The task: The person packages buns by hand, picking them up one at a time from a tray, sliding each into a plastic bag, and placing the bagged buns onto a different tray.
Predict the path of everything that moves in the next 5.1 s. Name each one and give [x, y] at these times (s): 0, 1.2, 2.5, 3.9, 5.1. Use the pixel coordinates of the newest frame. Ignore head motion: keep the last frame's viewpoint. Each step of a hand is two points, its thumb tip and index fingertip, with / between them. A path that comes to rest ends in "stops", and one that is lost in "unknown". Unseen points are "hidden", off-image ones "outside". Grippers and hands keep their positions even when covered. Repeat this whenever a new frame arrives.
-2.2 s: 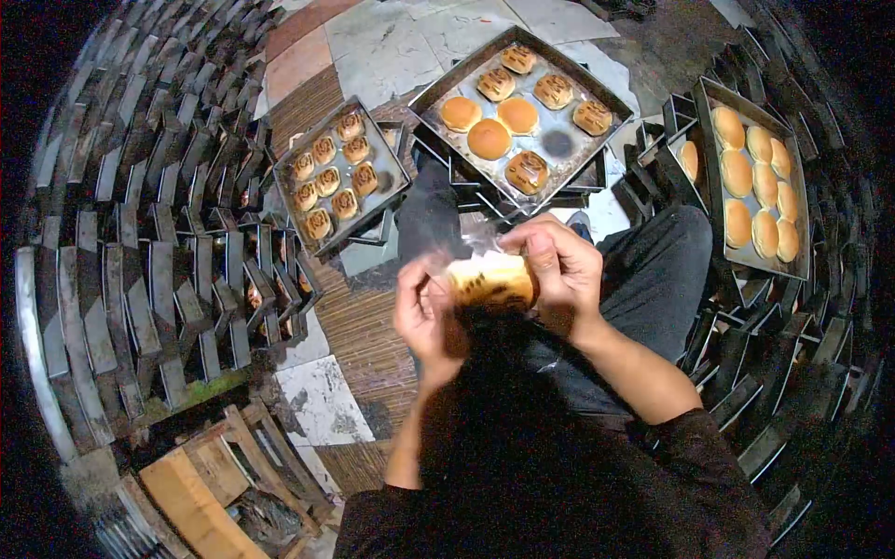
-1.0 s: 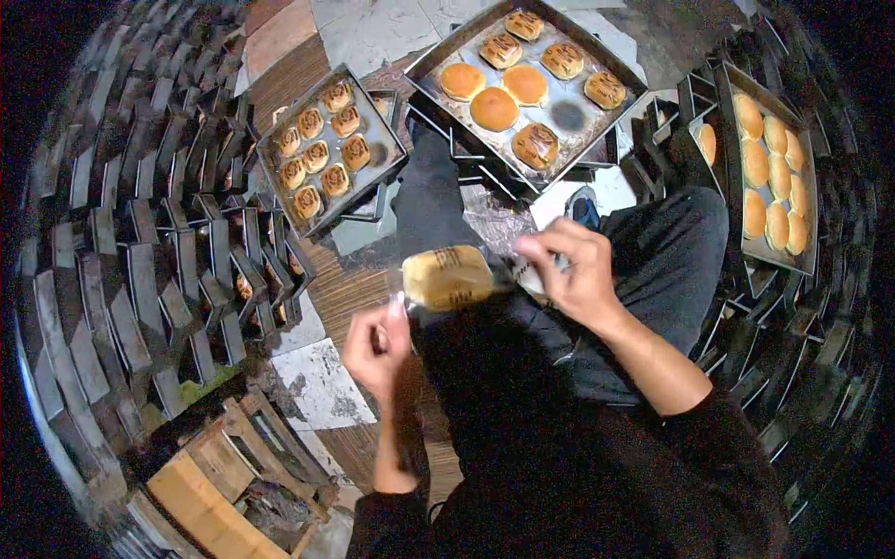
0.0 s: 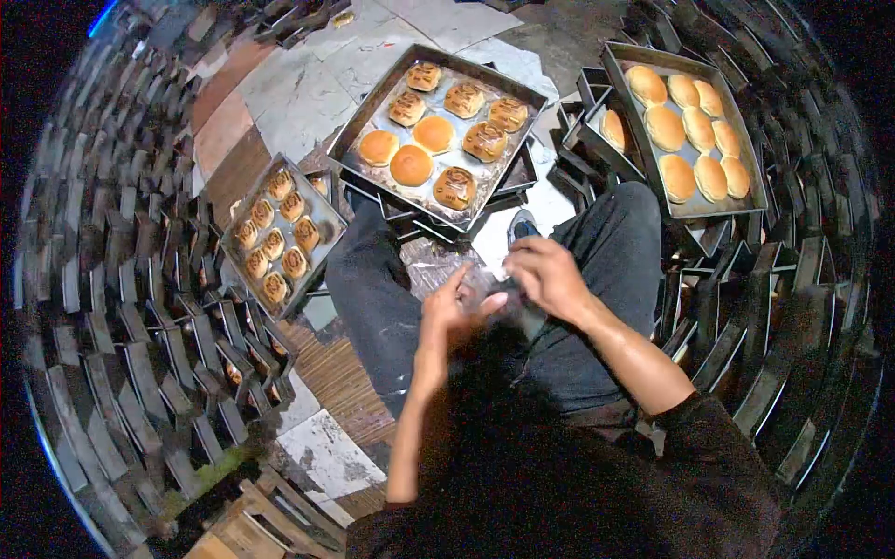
round golden bun: [434, 134] [474, 131] [354, 299] [422, 319] [370, 328]
clear printed plastic bag: [485, 286] [365, 258] [362, 302] [417, 308] [370, 328]
left hand: [492, 293]/[479, 293] [326, 264]/[330, 268] [326, 361]/[338, 287] [386, 334]/[353, 311] [331, 356]/[339, 363]
right hand: [517, 260]/[515, 256] [480, 117]/[478, 114] [414, 377]/[359, 363] [421, 291]/[422, 282] [421, 291]/[421, 288]

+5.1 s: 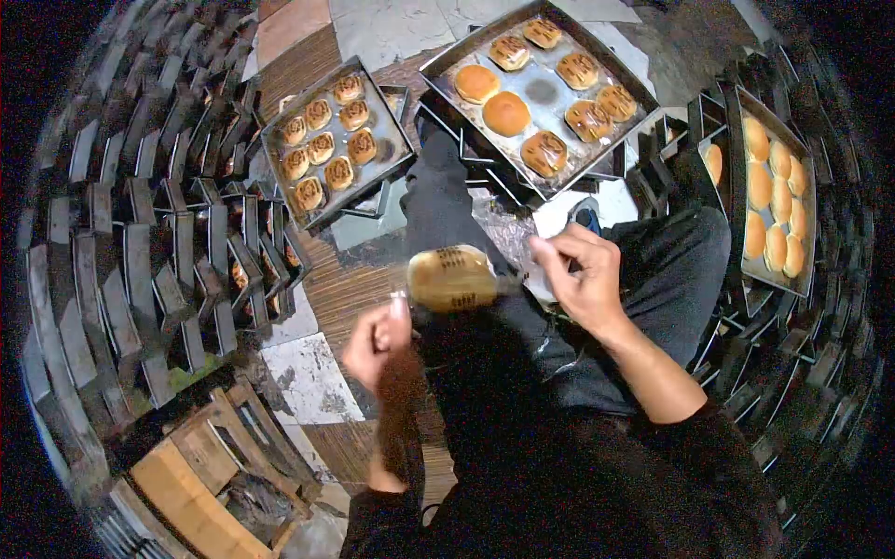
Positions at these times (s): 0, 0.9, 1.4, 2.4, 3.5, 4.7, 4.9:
round golden bun: [452, 278] [555, 88] stops
round golden bun: [506, 113] [506, 113] [506, 113] [559, 69] [517, 245] [537, 297] [515, 297]
round golden bun: [475, 84] [475, 84] [475, 84] [513, 44] [513, 129] stops
clear printed plastic bag: [452, 278] [555, 88] stops
clear printed plastic bag: hidden [572, 297] [578, 249] [446, 193] [522, 253] [539, 290] [516, 287]
left hand: [399, 300]/[404, 310] [563, 280]/[567, 275] [496, 217]/[504, 212] [387, 196]/[396, 202] [442, 249]/[466, 179] [469, 284]/[491, 252] [437, 296]/[441, 291]
right hand: [530, 257]/[529, 253] [585, 282]/[585, 277] [653, 213]/[653, 210] [577, 51]/[566, 54] [569, 325]/[568, 268] [577, 286]/[585, 269] [571, 273]/[570, 258]

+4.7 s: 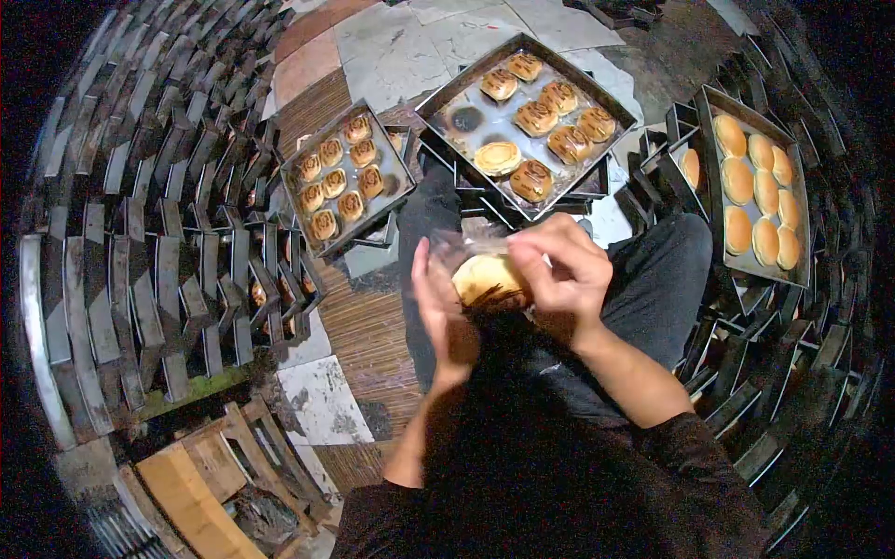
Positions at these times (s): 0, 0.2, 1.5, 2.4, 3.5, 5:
round golden bun: [489, 284] [470, 284] [440, 218] [459, 115] stops
round golden bun: [496, 157] [496, 157] [496, 157] [496, 157] [524, 227] [391, 233]
clear printed plastic bag: [485, 274] [468, 274] [441, 219] [459, 115] stops
clear printed plastic bag: hidden hidden hidden [560, 274] [464, 223] [395, 246]
left hand: [431, 273]/[455, 252] [404, 282]/[408, 279] [359, 214]/[371, 215] [537, 277]/[531, 256] [420, 209]/[418, 214] [352, 250]/[403, 197]
right hand: [504, 260]/[509, 246] [499, 251]/[498, 239] [438, 222]/[436, 189] [591, 238]/[589, 231] [562, 200]/[540, 189] [496, 358]/[470, 338]

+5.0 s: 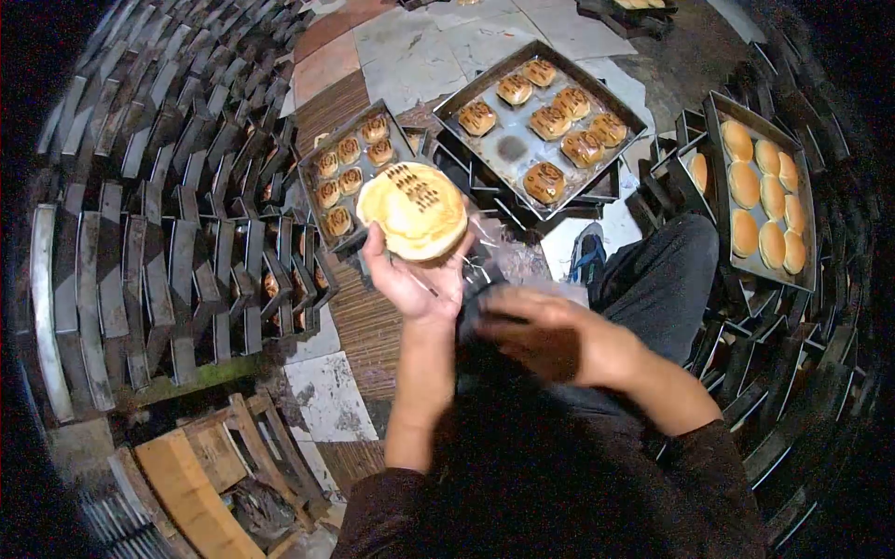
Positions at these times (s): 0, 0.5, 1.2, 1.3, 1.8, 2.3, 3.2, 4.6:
round golden bun: [413, 211] [424, 230] [451, 244] [457, 262] [466, 275] [464, 257] [328, 141] [328, 141]
square metal baking tray: [540, 129] [540, 129] [540, 129] [540, 129] [540, 129] [540, 129] [518, 107] [353, 160]
clear printed plastic bag: [417, 221] [428, 244] [454, 248] [462, 268] [469, 280] [463, 260] [328, 141] [328, 141]
left hand: [375, 225]/[425, 181] [382, 224]/[428, 198] [403, 251]/[400, 241] [402, 254]/[399, 248] [409, 291]/[408, 292] [387, 222]/[392, 225] [443, 220]/[437, 229] [534, 267]/[517, 240]
right hand: [509, 337]/[485, 315] [530, 325]/[515, 305] [493, 226]/[494, 217] [482, 224]/[485, 215] [492, 239]/[502, 261] [451, 243]/[443, 195] [548, 185]/[546, 189] [544, 266]/[557, 284]

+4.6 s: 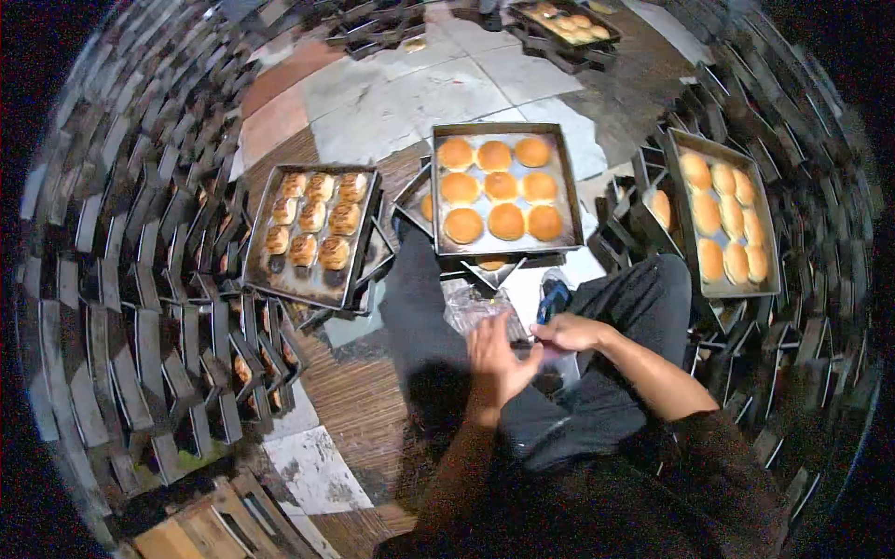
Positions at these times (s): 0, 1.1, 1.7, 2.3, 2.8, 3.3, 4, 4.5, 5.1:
round golden bun: [463, 225] [463, 225] [476, 223] [493, 353] [413, 305] [426, 311] [433, 342] [439, 336] [456, 279]
clear printed plastic bag: hidden [418, 326] [431, 308] [412, 325] [407, 305] [427, 316] [432, 341] [440, 337] [456, 279]
left hand: [526, 343]/[507, 319] [383, 303]/[388, 307] [379, 296]/[383, 301] [470, 419]/[446, 306] [386, 345]/[425, 287] [394, 337]/[448, 301] [393, 369]/[391, 362] [392, 374]/[396, 374] [395, 310]/[395, 306]
right hand: [531, 335]/[542, 348] [471, 218]/[471, 227] [498, 211]/[492, 213] [552, 400]/[540, 391] [548, 448]/[516, 429] [535, 390]/[524, 366] [477, 328]/[478, 320] [477, 316]/[489, 334] [453, 266]/[460, 249]

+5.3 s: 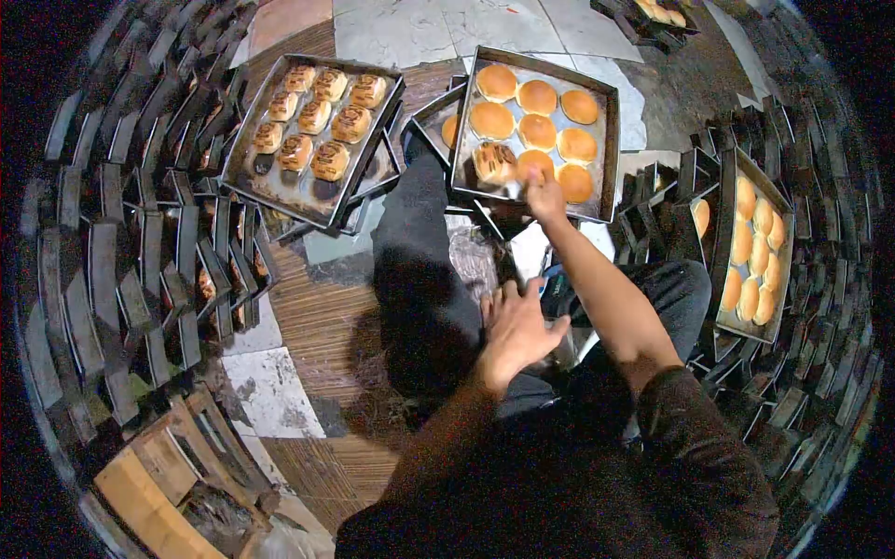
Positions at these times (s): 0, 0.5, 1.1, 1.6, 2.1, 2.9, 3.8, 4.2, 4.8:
round golden bun: [492, 120] [492, 120] [492, 120] [494, 119] [576, 316] [553, 496] [535, 312] [505, 303] [478, 294]
clear printed plastic bag: hidden [567, 341] [411, 228] [453, 247] [508, 299] outside [545, 329] [513, 318] [487, 301]
left hand: [549, 314]/[530, 290] [558, 336]/[554, 327] [390, 237]/[391, 242] [397, 236]/[399, 244] [452, 275]/[445, 270] outside/[560, 516] [493, 363]/[535, 269] [464, 325]/[503, 267] [419, 346]/[420, 328]
right hand: [525, 173]/[536, 179] [594, 331]/[593, 326] [508, 135]/[511, 152] [489, 120]/[502, 106] [617, 345]/[601, 292] [574, 499]/[569, 539] [567, 445]/[564, 431] [608, 366]/[626, 339] [554, 285]/[558, 277]

